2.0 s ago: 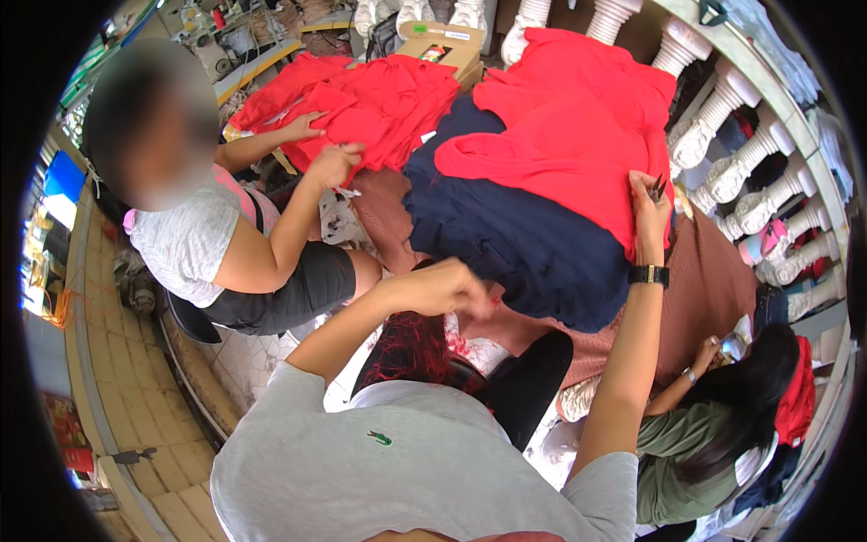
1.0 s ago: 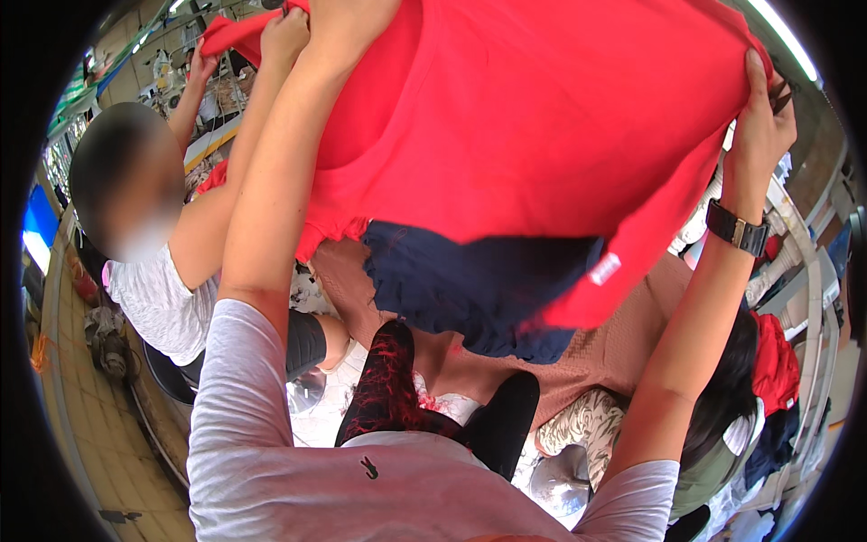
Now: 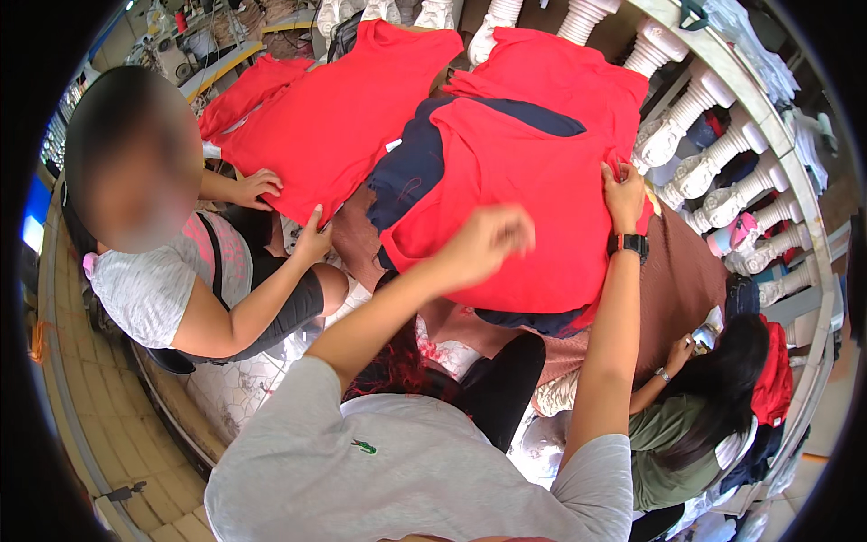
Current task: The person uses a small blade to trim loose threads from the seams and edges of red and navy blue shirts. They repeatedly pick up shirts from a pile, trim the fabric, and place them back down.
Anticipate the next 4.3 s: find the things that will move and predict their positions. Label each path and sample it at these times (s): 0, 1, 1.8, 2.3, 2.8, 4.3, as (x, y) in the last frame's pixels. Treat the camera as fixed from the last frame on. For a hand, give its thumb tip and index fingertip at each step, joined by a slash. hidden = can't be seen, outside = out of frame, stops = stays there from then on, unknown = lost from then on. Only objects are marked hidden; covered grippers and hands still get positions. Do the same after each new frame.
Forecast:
red shirt with barcode tag: (522, 196) (516, 220) (519, 214) (497, 191) (573, 150) (548, 194)
small black thread snips: (620, 173) (622, 174) (618, 171) (673, 150) hidden (610, 350)
left hand: (526, 258)/(524, 261) (439, 272)/(444, 257) (430, 267)/(425, 247) (342, 147)/(359, 135) unknown
right hand: (602, 163)/(619, 166) (601, 165)/(619, 169) (599, 164)/(617, 168) (659, 139)/(660, 146) (722, 117)/(713, 126) (610, 331)/(606, 331)

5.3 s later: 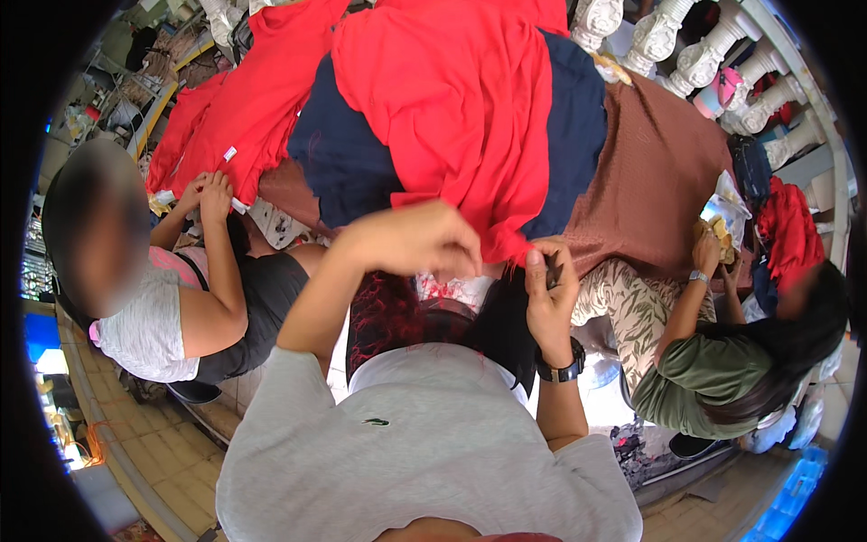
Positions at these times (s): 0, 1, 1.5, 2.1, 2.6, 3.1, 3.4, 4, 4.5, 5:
red shirt with barcode tag: (454, 122) (421, 109) (433, 95) (423, 92) (415, 91) stops
small black thread snips: (551, 271) (480, 236) (446, 198) (385, 196) (409, 189) (407, 198) (378, 203) (400, 205) (416, 182) (370, 208)
left hand: (482, 259)/(482, 247) (312, 159)/(324, 144) (395, 161)/(381, 160) (362, 173)/(364, 175) (369, 177)/(360, 175) (362, 175)/(367, 179) (358, 181)/(360, 187) (360, 181)/(345, 167) (353, 169)/(346, 170) (352, 184)/(345, 186)
right hand: (529, 251)/(526, 251) (465, 226)/(454, 202) (428, 189)/(430, 162) (386, 174)/(386, 218) (407, 164)/(398, 207) (405, 169)/(392, 211) (379, 174)/(375, 218) (393, 170)/(397, 217) (414, 149)/(405, 190) (369, 181)/(372, 227)

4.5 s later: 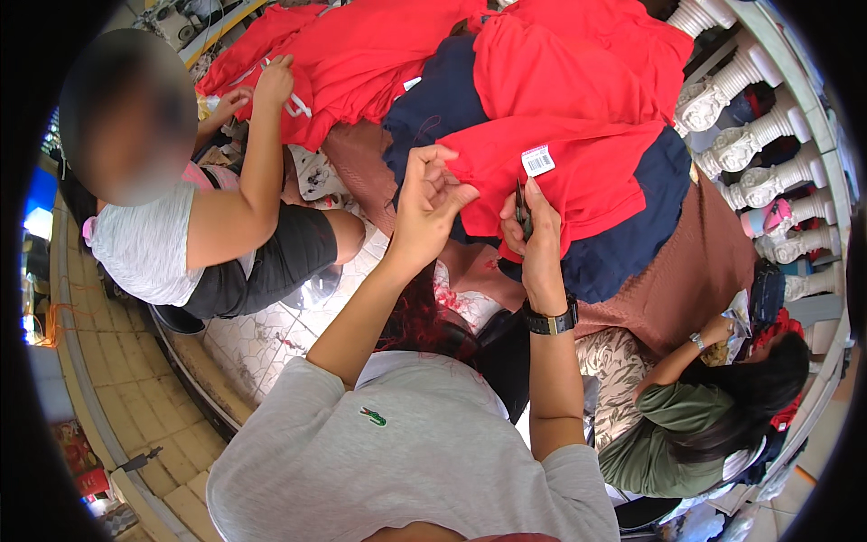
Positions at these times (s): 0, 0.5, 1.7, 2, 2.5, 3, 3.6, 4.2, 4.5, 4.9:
small black thread snips: (523, 213) (476, 220) (484, 235) (515, 245) (511, 244) (514, 249) (510, 253) (479, 256) (491, 242) (465, 232)
left hand: (469, 173)/(462, 171) (463, 188)/(455, 186) (471, 211)/(463, 213) (467, 213)/(452, 188) (466, 213)/(457, 192) (458, 199)/(453, 198) (461, 210)/(462, 207) (452, 213)/(449, 207) (460, 190)/(453, 190) (450, 200)/(448, 205)
right hand: (533, 182)/(507, 215) (486, 195)/(468, 238) (486, 200)/(477, 244) (513, 220)/(500, 248) (480, 239)/(489, 230) (480, 242)/(493, 230) (472, 230)/(489, 217) (491, 225)/(464, 266) (501, 216)/(473, 248) (478, 207)/(456, 245)

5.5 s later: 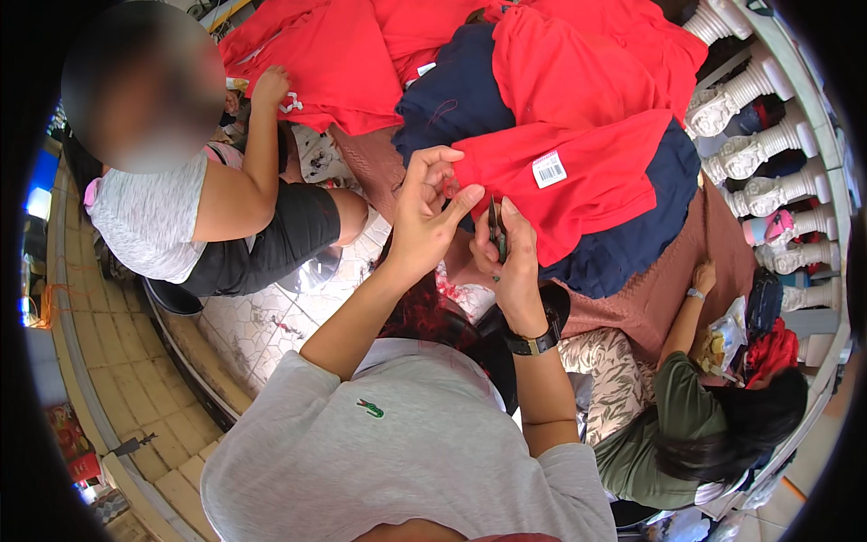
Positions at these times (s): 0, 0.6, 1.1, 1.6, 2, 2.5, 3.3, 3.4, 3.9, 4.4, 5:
red shirt with barcode tag: (576, 129) (572, 128) (576, 129) (575, 131) (575, 132) (580, 138) (585, 127) (589, 127) (592, 132) stops
small black thread snips: (497, 230) (484, 223) (477, 213) (514, 233) (500, 242) (492, 236) (570, 221) (612, 207) (649, 218) (653, 221) (637, 225)
left hand: (475, 182)/(463, 164) (453, 160)/(459, 166) (463, 180)/(463, 188) (481, 215)/(469, 188) (467, 205)/(463, 201) (477, 219)/(471, 215) (508, 155)/(503, 147) (539, 134)/(544, 129) (601, 193)/(620, 178) (583, 176)/(583, 175) (599, 189)/(600, 190)
right hand: (509, 202)/(485, 242) (494, 195)/(467, 228) (483, 179)/(464, 219) (538, 206)/(498, 240) (517, 214)/(480, 243) (501, 203)/(481, 250) (544, 199)/(550, 182) (586, 174)/(581, 172) (636, 192)/(618, 192) (641, 197)/(621, 203) (632, 219)/(646, 215)

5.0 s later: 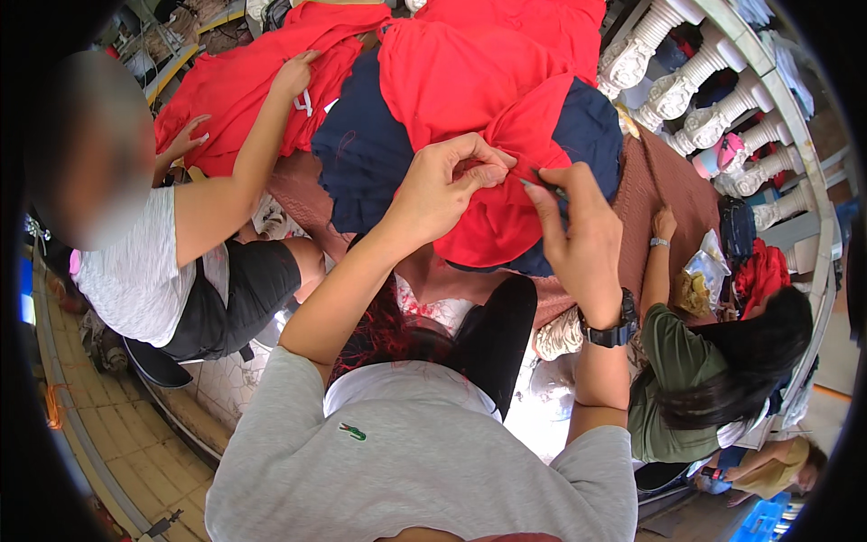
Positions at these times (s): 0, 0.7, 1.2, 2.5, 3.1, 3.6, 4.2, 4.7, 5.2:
red shirt with barcode tag: (481, 122) (477, 126) (477, 126) (485, 133) (426, 101) (466, 73) (499, 41) (480, 96) (484, 112)
small black thread snips: (546, 191) (530, 185) (533, 184) (558, 220) (551, 85) outside (729, 58) (561, 148) (475, 161)
left hand: (500, 169)/(502, 170) (503, 182)/(508, 180) (509, 187)/(512, 181) (433, 176)/(441, 166) (368, 25)/(375, 14) (321, 39)/(318, 31) outside (445, 130)/(442, 114) (438, 150)/(432, 144)
right hand: (538, 187)/(552, 178) (532, 191)/(551, 196) (534, 189)/(553, 195) (532, 203)/(550, 177) (489, 71)/(519, 41) outside (704, 31)/(700, 26) (527, 135)/(531, 120) (466, 170)/(477, 144)

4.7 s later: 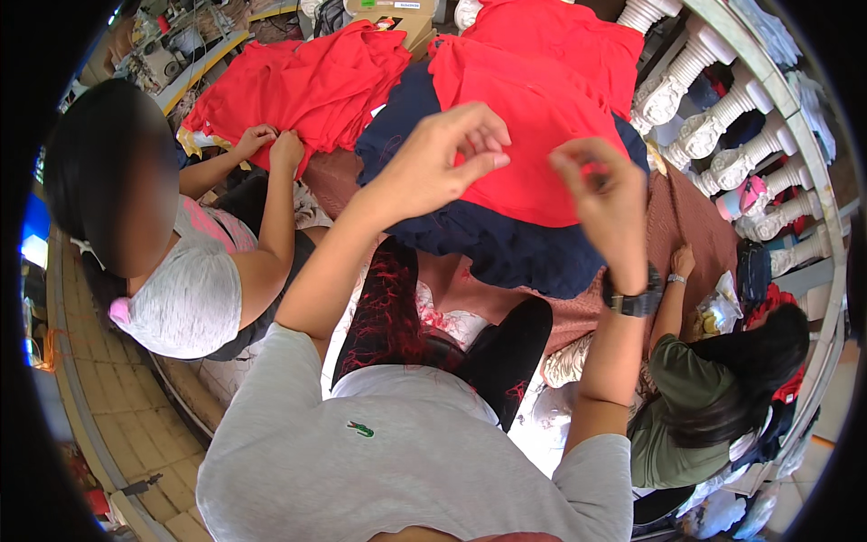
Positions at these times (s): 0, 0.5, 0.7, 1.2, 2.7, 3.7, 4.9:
red shirt with barcode tag: (528, 122) (528, 137) (527, 139) (528, 140) (526, 141) (511, 125) (530, 116)
small black thread snips: (595, 178) (515, 181) (505, 182) (497, 175) (484, 186) (625, 208) (509, 164)
left hand: (494, 148)/(493, 133) (482, 166)/(477, 160) (477, 161)/(475, 163) (478, 160)/(475, 161) (469, 179)/(468, 181) (397, 155)/(394, 149) (483, 132)/(482, 137)
right hand: (565, 162)/(570, 149) (506, 188)/(519, 165) (503, 187)/(509, 178) (501, 182)/(508, 180) (499, 198)/(496, 188) (586, 195)/(589, 188) (497, 167)/(511, 158)

